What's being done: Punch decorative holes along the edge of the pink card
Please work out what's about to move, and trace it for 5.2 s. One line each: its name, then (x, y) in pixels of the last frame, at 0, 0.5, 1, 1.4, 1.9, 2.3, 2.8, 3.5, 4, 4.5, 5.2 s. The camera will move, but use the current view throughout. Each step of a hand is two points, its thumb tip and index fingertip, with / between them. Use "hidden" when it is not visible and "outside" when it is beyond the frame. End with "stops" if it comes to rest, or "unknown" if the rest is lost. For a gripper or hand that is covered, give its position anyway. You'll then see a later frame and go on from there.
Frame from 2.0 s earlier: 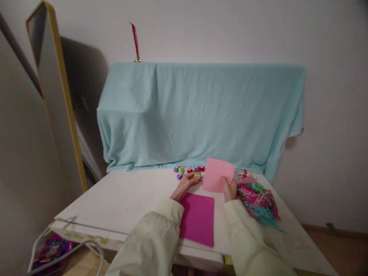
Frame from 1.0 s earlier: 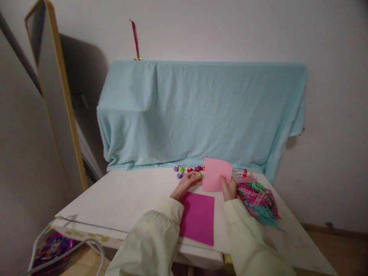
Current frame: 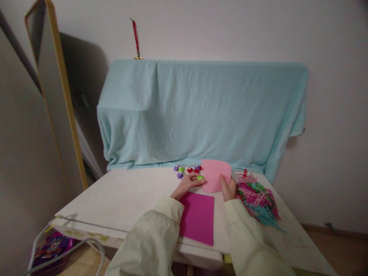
green craft punch: (200, 178) (201, 180) (200, 179) (200, 178) (198, 178) (199, 177) (201, 180) (200, 179) (199, 180) (197, 177) (191, 171)
left hand: (204, 182)/(203, 179) (205, 183)/(204, 180) (204, 183)/(204, 179) (205, 183)/(205, 179) (203, 182)/(202, 180) (205, 181)/(203, 179) (207, 185)/(206, 183) (206, 183)/(204, 181) (205, 184)/(202, 181) (203, 181)/(201, 180) (192, 168)/(194, 170)

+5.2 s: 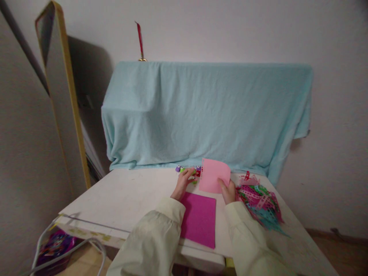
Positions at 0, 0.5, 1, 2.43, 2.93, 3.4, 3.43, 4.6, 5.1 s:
light pink card: (214, 176) (214, 176) (214, 176) (219, 180) (221, 180) (222, 180) (222, 180) (219, 180) (216, 182)
left hand: (193, 169)/(196, 172) (184, 165)/(192, 171) (183, 165)/(190, 172) (186, 166)/(189, 177) (193, 171)/(195, 181) (197, 174)/(196, 184) stops

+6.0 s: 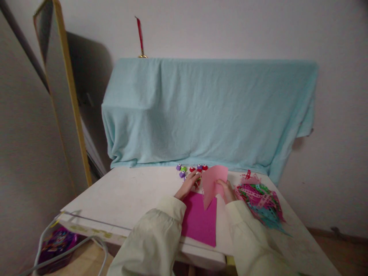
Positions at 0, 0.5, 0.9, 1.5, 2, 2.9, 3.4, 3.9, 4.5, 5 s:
light pink card: (213, 182) (213, 182) (213, 182) (213, 181) (217, 178) (202, 179) (201, 176) (207, 172) (205, 171) (191, 162)
left hand: (200, 175)/(201, 178) (201, 179)/(201, 174) (202, 185)/(205, 181) (203, 185)/(206, 183) (203, 180)/(205, 174) unknown
right hand: (217, 180)/(219, 179) (217, 180)/(218, 178) (217, 180)/(219, 179) (217, 179)/(219, 178) (219, 178)/(222, 175) (221, 175)/(218, 173) (217, 177)/(216, 175) (220, 176)/(222, 174) stops

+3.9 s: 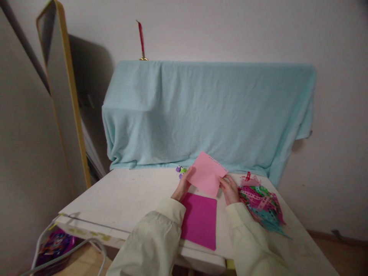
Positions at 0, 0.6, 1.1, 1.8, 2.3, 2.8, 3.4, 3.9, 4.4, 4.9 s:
light pink card: (206, 174) (205, 172) (191, 164) (176, 159) (176, 159) (186, 161) (187, 163) (194, 165) (199, 169) (195, 180)
purple craft punch: (199, 168) (199, 168) (199, 168) (199, 168) (199, 168) hidden hidden (212, 164) (219, 173) (220, 172)
left hand: (192, 167)/(197, 168) (197, 173)/(198, 170) (192, 170)/(193, 173) (181, 167)/(185, 174) (180, 167)/(184, 174) (186, 169)/(188, 177) (185, 169)/(190, 178) (189, 170)/(191, 168) (193, 170)/(195, 170) (190, 173)/(191, 180)
right hand: (220, 178)/(221, 176) (222, 176)/(221, 176) (222, 177)/(221, 178) (215, 180)/(216, 180) (211, 184)/(209, 180) (214, 181)/(213, 177) (199, 169)/(198, 169) (209, 166)/(212, 162) (216, 177)/(218, 170) (223, 170)/(220, 170)

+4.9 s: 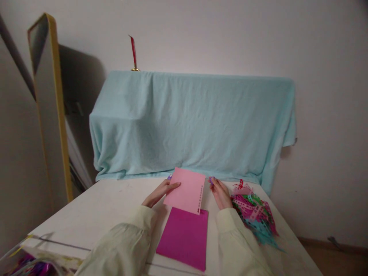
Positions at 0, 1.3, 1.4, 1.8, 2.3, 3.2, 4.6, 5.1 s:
light pink card: (186, 190) (185, 194) (186, 194) (187, 192) (186, 194) (186, 194) (173, 178) (173, 178)
purple craft punch: (211, 182) (203, 188) (204, 187) (205, 188) (205, 188) (205, 190) (206, 186) (204, 183)
left hand: (180, 184)/(181, 191) (179, 187)/(181, 195) (179, 188)/(181, 197) (179, 186)/(182, 194) (180, 188)/(182, 195) (180, 189)/(182, 195) (169, 179)/(174, 180) (169, 178)/(175, 180)
right hand: (214, 179)/(212, 179) (205, 184)/(205, 191) (206, 184)/(206, 192) (208, 185)/(208, 193) (208, 185)/(207, 192) (206, 184)/(206, 193) (203, 186)/(205, 187) (198, 180)/(197, 177)

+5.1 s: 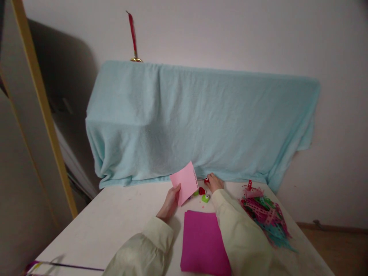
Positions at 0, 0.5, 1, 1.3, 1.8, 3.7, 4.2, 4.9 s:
light pink card: (185, 183) (197, 192) (201, 199) (200, 200) (201, 201) (201, 206) stops
red craft punch: (207, 181) (218, 194) (218, 193) (218, 194) (218, 196) (217, 201) stops
left hand: (182, 184)/(187, 185) (188, 188)/(190, 192) (191, 191)/(191, 198) (191, 191)/(191, 199) (191, 192)/(190, 199) (194, 196)/(193, 204) stops
right hand: (208, 183)/(207, 179) (214, 194)/(214, 189) (218, 192)/(214, 190) (220, 191)/(216, 193) (218, 192)/(215, 194) (215, 193)/(215, 202) stops

